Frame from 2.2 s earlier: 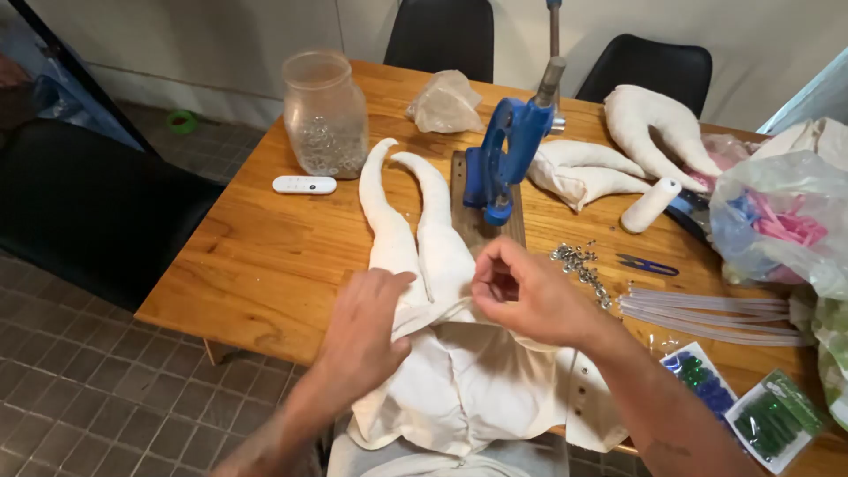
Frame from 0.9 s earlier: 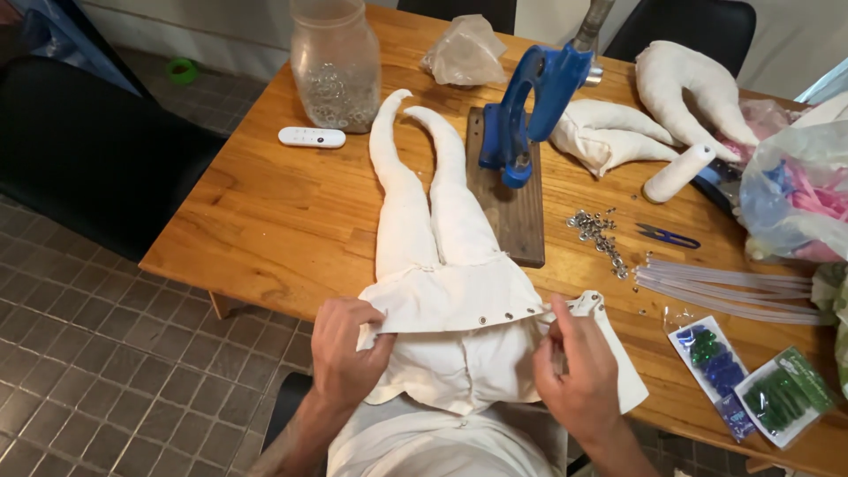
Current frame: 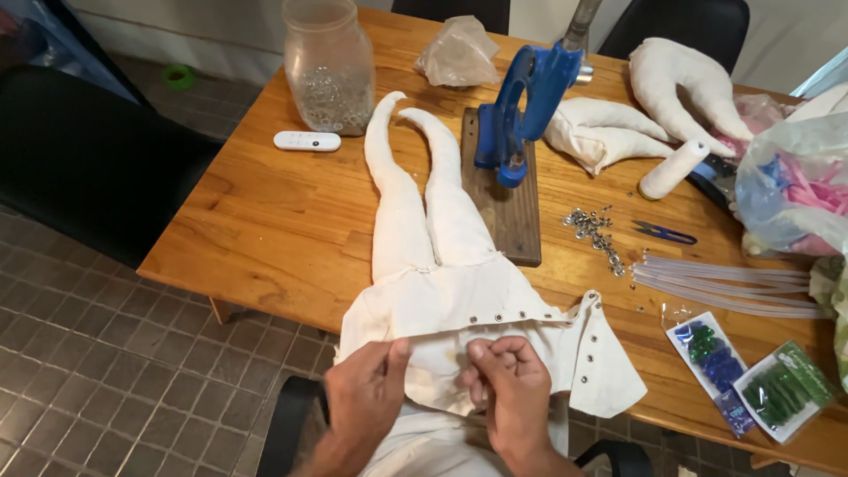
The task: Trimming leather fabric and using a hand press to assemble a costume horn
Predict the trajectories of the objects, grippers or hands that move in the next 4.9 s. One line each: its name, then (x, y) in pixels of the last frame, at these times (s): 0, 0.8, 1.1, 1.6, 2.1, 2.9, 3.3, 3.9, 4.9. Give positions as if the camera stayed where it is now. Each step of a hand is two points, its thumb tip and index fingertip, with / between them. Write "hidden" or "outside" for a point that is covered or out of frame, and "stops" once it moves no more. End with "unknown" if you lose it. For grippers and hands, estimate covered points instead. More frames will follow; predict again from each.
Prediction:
white fabric headpiece with two stuffed horns: (444, 294) (445, 294) (444, 295) (452, 291) (460, 297) (445, 272) (454, 275) (464, 266) (457, 263)
left hand: (402, 346)/(393, 377) (447, 333)/(431, 300) (437, 335)/(418, 343) (425, 311)/(426, 304) (455, 262)/(467, 260) (478, 228)/(494, 220) (497, 224)/(513, 218) (497, 242)/(515, 214) (511, 243)/(519, 234)
right hand: (474, 347)/(492, 355) (474, 333)/(493, 334) (462, 367)/(457, 347) (499, 362)/(501, 366) (477, 307)/(497, 280) (474, 265)/(474, 256) (468, 262)/(494, 251) (498, 266)/(504, 267) (495, 262)/(503, 261)

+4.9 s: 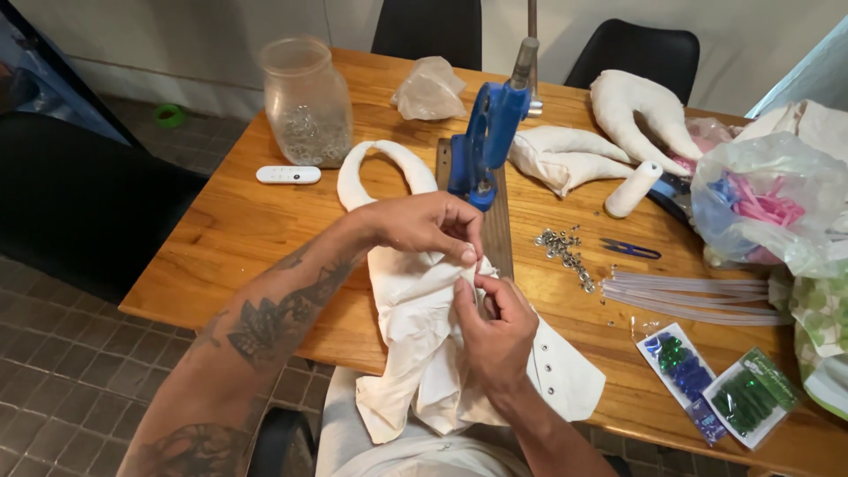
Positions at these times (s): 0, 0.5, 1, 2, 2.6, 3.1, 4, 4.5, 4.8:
white fabric headpiece with two stuffed horns: (427, 285) (426, 284) (429, 295) (445, 300) (433, 298) (432, 285) (486, 288) (507, 293) (505, 270)
dark blue thread snips: (632, 249) (632, 249) (632, 249) (615, 238) (466, 349) (473, 352) (591, 322) (591, 259) (503, 289)
left hand: (475, 263)/(483, 255) (476, 264)/(478, 258) (467, 294)/(473, 269) (460, 282)/(470, 261) (467, 271)/(472, 249) (437, 243)/(437, 222) (463, 272)/(447, 267) (488, 276)/(473, 264) (485, 275)/(467, 260)
right hand: (462, 282)/(470, 281) (470, 286)/(468, 286) (467, 292)/(466, 298) (620, 253)/(617, 239) (429, 342)/(450, 350) (457, 353)/(463, 334) (587, 339)/(574, 327) (587, 276)/(598, 246) (498, 307)/(501, 285)

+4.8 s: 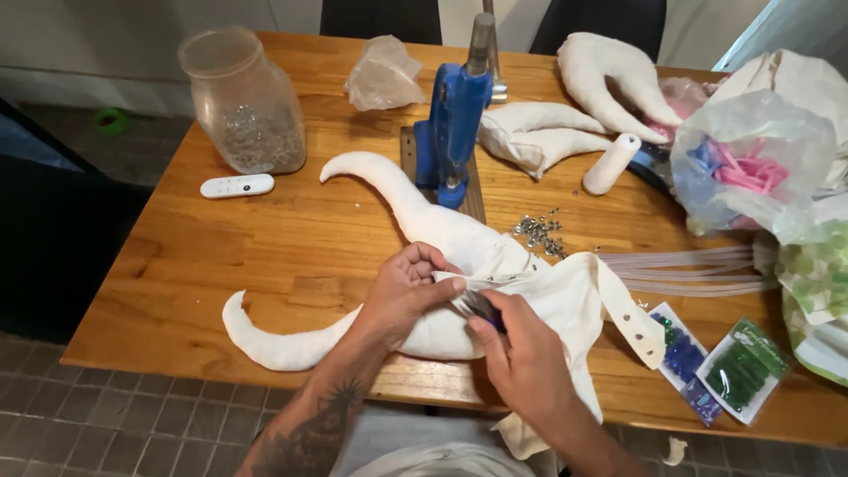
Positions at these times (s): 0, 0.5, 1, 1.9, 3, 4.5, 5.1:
white fabric headpiece with two stuffed horns: (484, 276) (486, 278) (473, 306) (476, 308) (475, 279) (471, 306) (468, 310)
dark blue thread snips: (481, 309) (508, 318) (519, 278) (526, 279) (492, 328) (509, 316) (515, 309)
left hand: (462, 284)/(442, 268) (465, 292)/(445, 271) (471, 297)/(450, 272) (472, 298)/(474, 285) (467, 295)/(469, 294) stops
right hand: (478, 321)/(480, 295) (471, 325)/(495, 294) (482, 289)/(485, 281) (484, 283)/(488, 278) (476, 325)/(491, 309) (481, 313)/(486, 294) (487, 310)/(491, 301)

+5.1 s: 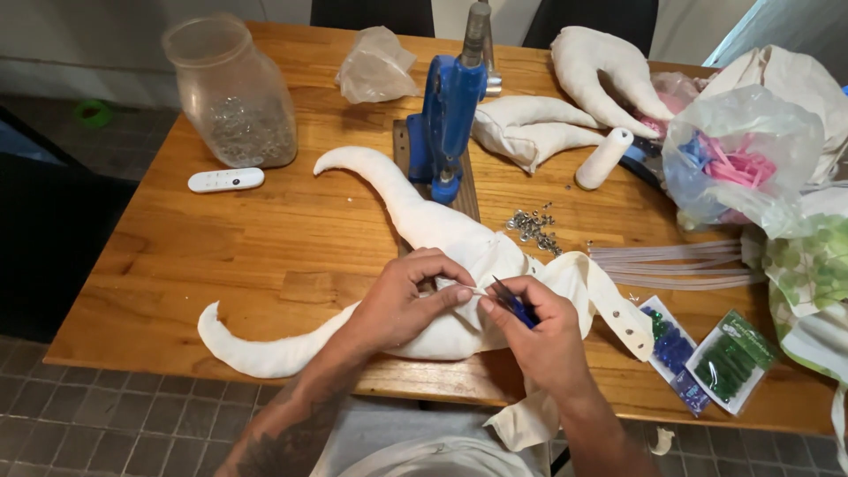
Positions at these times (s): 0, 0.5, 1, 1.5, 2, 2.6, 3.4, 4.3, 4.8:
white fabric headpiece with two stuffed horns: (466, 305) (478, 274) (477, 274) (476, 273) (471, 307) (473, 300) (465, 309) (469, 308) (462, 313)
dark blue thread snips: (514, 303) (503, 323) (497, 318) (498, 320) (511, 308) (510, 311) (492, 312) (501, 318) (497, 317)
right hand: (484, 305)/(489, 296) (483, 326)/(496, 304) (480, 319)/(493, 299) (482, 317)/(491, 301) (475, 307)/(476, 292) (493, 312)/(493, 279) (479, 314)/(489, 292) (483, 322)/(494, 294) (478, 316)/(491, 291)

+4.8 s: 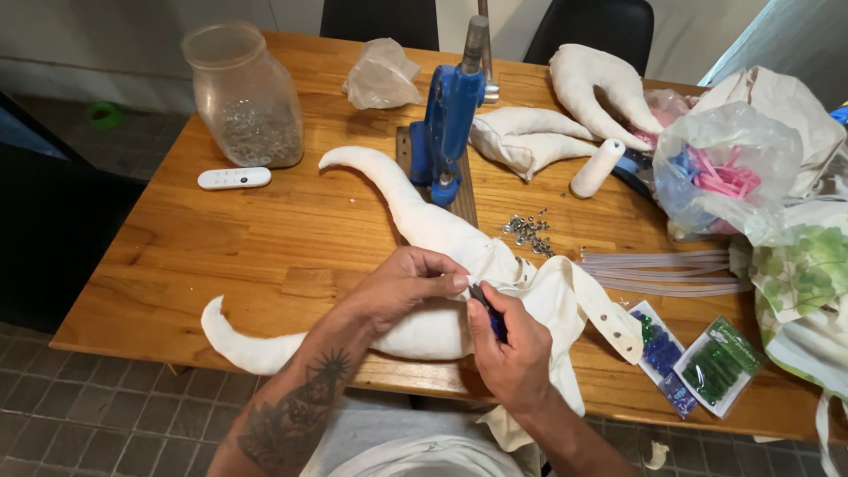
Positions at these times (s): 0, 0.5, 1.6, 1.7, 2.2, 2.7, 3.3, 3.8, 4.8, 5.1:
white fabric headpiece with two stuffed horns: (457, 307) (460, 307) (478, 301) (485, 303) (498, 286) (486, 287) (476, 289) (477, 287) (477, 295) (478, 297)
dark blue thread snips: (490, 311) (494, 315) (583, 231) (588, 218) (603, 217) stops
left hand: (467, 286)/(469, 282) (465, 285)/(468, 280) (464, 289)/(467, 285) (467, 296)/(468, 293) (474, 291)/(472, 291) (462, 284)/(463, 282) (461, 274)/(461, 275) (463, 273)/(466, 271) (457, 273)/(460, 270) (456, 273)/(458, 271)
right hand: (472, 310)/(485, 287) (476, 307)/(489, 288) (568, 219)/(584, 208) (575, 209)/(596, 204) (528, 237)/(529, 233) (520, 240)/(524, 235) (531, 218)/(531, 215) (532, 216)/(538, 209) (536, 225)/(532, 216) (528, 228)/(529, 219)

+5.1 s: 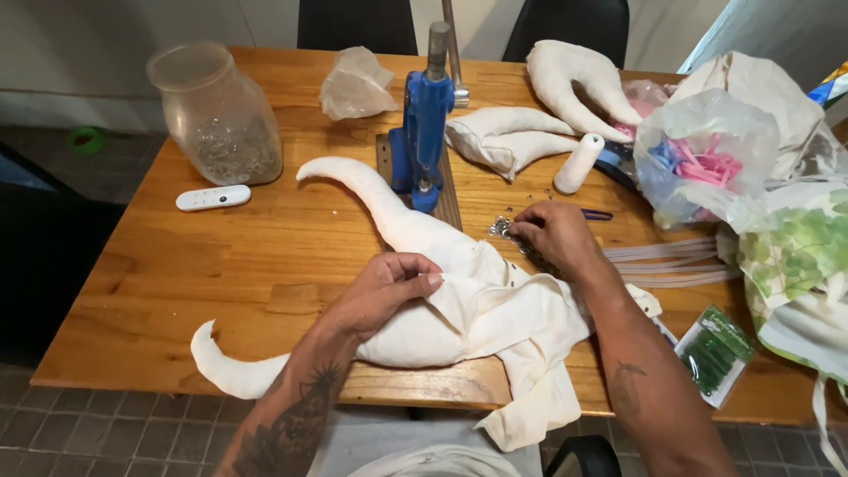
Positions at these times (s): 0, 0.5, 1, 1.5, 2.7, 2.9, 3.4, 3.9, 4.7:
white fabric headpiece with two stuffed horns: (464, 305) (451, 307) (441, 315) (441, 325) (439, 314) (437, 311) (444, 310) (459, 331) (480, 336)
small metal eyelet: hidden hidden (442, 282) (447, 289) (443, 309) hidden hidden hidden hidden
left hand: (440, 282)/(442, 279) (438, 284)/(441, 281) (443, 290)/(445, 284) (445, 299)/(444, 287) (435, 303)/(420, 305) (432, 308)/(397, 302) (434, 327)/(439, 324) (436, 345)/(440, 351) (420, 384)/(425, 377)
right hand: (513, 229)/(513, 220) (460, 279)/(463, 275) (444, 291)/(442, 280) (448, 294)/(448, 287) (443, 323)/(447, 314) (440, 321)/(439, 312) (438, 354)/(432, 337) (463, 254)/(473, 222) (512, 247)/(568, 201)

